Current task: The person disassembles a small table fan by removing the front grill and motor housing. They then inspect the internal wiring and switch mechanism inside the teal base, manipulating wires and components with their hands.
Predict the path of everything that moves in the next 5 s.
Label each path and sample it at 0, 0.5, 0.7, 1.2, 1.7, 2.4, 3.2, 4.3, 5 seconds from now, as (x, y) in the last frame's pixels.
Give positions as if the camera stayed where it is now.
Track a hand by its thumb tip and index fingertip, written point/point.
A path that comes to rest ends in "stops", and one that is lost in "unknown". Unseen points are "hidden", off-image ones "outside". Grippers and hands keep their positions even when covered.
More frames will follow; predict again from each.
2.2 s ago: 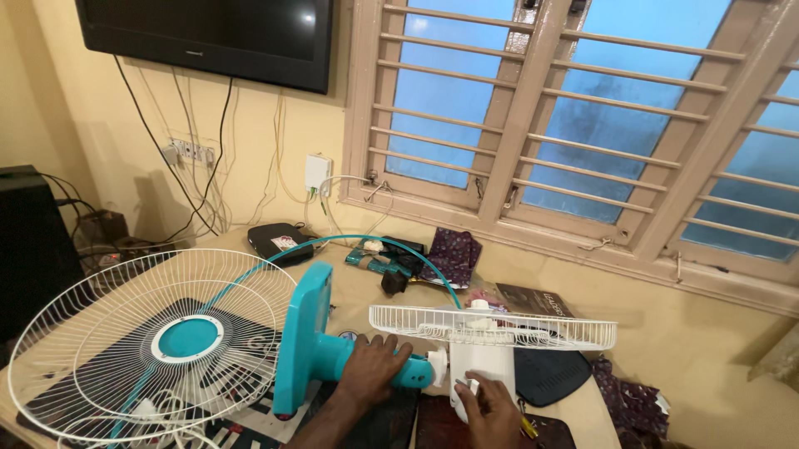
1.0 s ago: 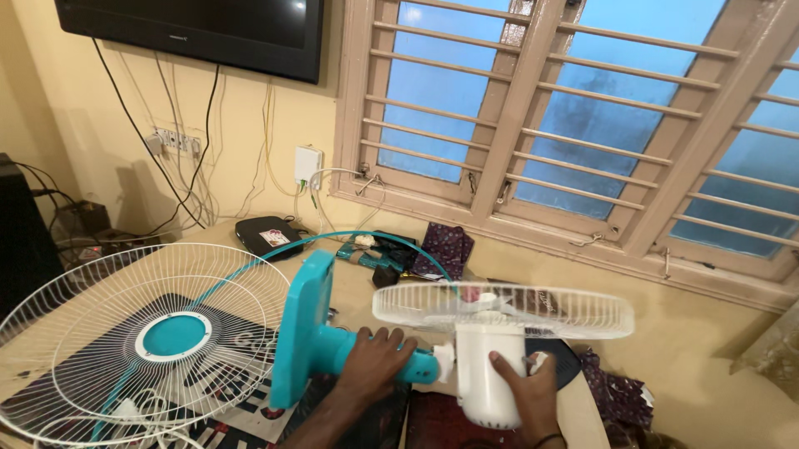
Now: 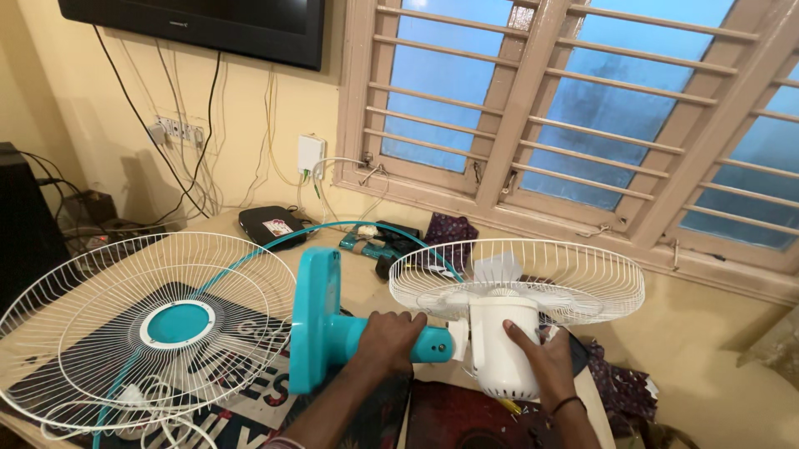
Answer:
white wing knob bolt: (551, 332) (543, 308) (543, 296) (544, 318) (524, 357) (448, 347) (435, 358) (426, 371) (435, 372)
left hand: (405, 363)/(417, 323) (402, 360)/(417, 317) (402, 358)/(413, 313) (401, 365)/(407, 326) (401, 373)/(406, 332) (399, 377)/(405, 338) stops
right hand: (507, 326)/(537, 326) (501, 307)/(537, 311) (502, 294)/(538, 299) (506, 312)/(540, 316) (524, 357)/(526, 350) (446, 353)/(450, 342) (430, 363)/(439, 352) (431, 383)/(448, 363) (425, 372)/(446, 364)

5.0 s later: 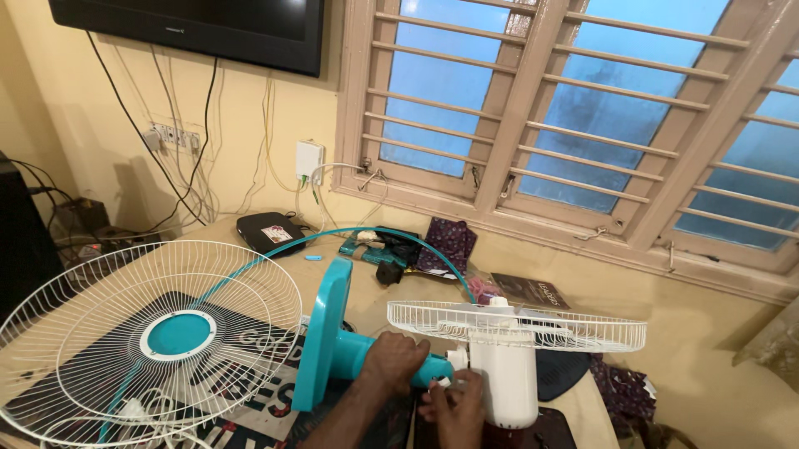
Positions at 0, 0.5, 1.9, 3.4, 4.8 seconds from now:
white wing knob bolt: (443, 383) (436, 390) (428, 398) hidden (438, 392)
right hand: (433, 384)/(453, 374) (435, 386)/(452, 389) (439, 392)/(429, 401) (437, 384)/(447, 384) (452, 407)/(449, 377)

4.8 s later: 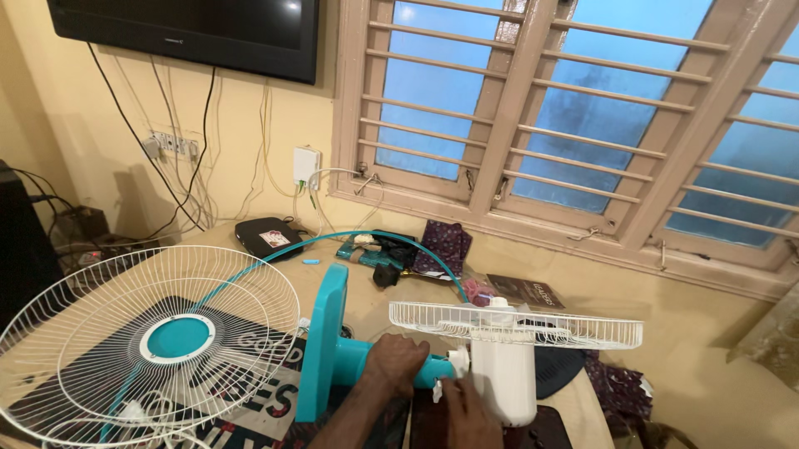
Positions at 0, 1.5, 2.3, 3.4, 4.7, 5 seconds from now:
right hand: (452, 405)/(448, 376) (448, 376)/(461, 372) (431, 406)/(444, 376) (447, 386)/(451, 381) (451, 378)/(429, 390) (454, 384)/(441, 431)

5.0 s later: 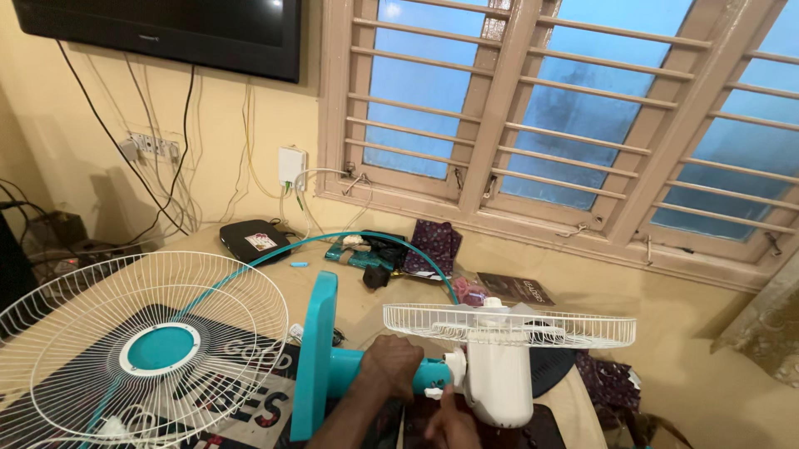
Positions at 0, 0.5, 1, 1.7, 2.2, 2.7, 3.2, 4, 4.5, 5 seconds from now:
left hand: (403, 392)/(405, 369) (404, 395)/(404, 369) (404, 386)/(405, 366) (409, 393)/(405, 369) (406, 394)/(405, 370) (406, 394)/(407, 368) (401, 394)/(403, 370) (421, 415)/(419, 372) (375, 377)/(375, 372) (375, 368)/(380, 362)
right hand: (447, 384)/(434, 431) (422, 398)/(440, 385) (446, 379)/(436, 391) (436, 397)/(463, 373) (438, 384)/(445, 386) (449, 386)/(425, 409) (434, 405)/(438, 347) (438, 389)/(435, 346) (432, 393)/(437, 342) (428, 407)/(438, 351)

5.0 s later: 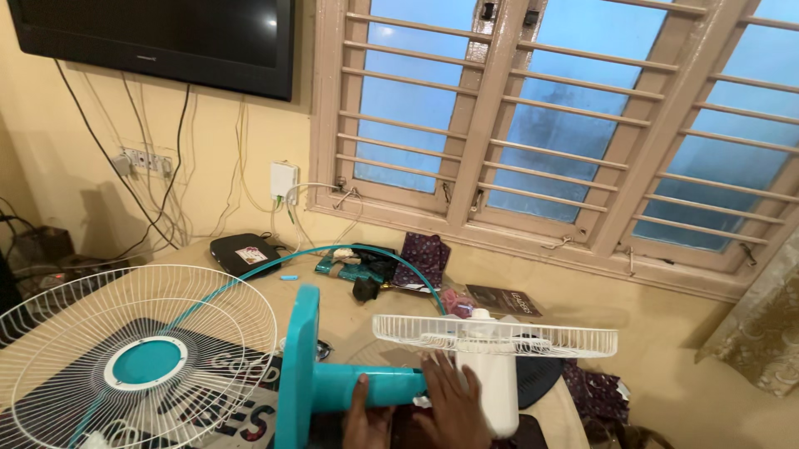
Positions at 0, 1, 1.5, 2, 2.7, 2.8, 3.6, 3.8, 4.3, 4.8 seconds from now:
white wing knob bolt: (421, 402) (419, 403) (416, 399) (415, 400) (414, 393) (412, 393) (412, 388) stops
left hand: (364, 380)/(370, 375) (365, 372)/(369, 367) (359, 372)/(365, 370) (357, 372)/(366, 368) (357, 368)/(364, 363) (358, 363)/(365, 357) stops
right hand: (417, 419)/(426, 363) (429, 394)/(414, 404) (421, 401)/(418, 407) (417, 411)/(425, 384) (412, 405)/(421, 389) (410, 403)/(419, 385) (423, 382)/(410, 392) (425, 386)/(405, 397) (411, 401)/(429, 377) (410, 399)/(427, 387)

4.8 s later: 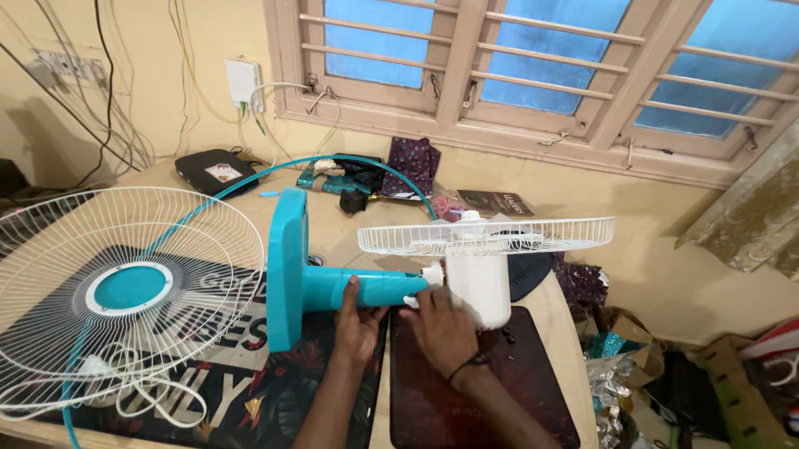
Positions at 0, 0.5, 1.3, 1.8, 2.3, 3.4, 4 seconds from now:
right hand: (405, 314)/(423, 301) (407, 305)/(418, 300) (425, 304)/(419, 311) (400, 309)/(417, 299) (419, 306)/(408, 315) (397, 313)/(411, 295) (417, 302)/(401, 312)

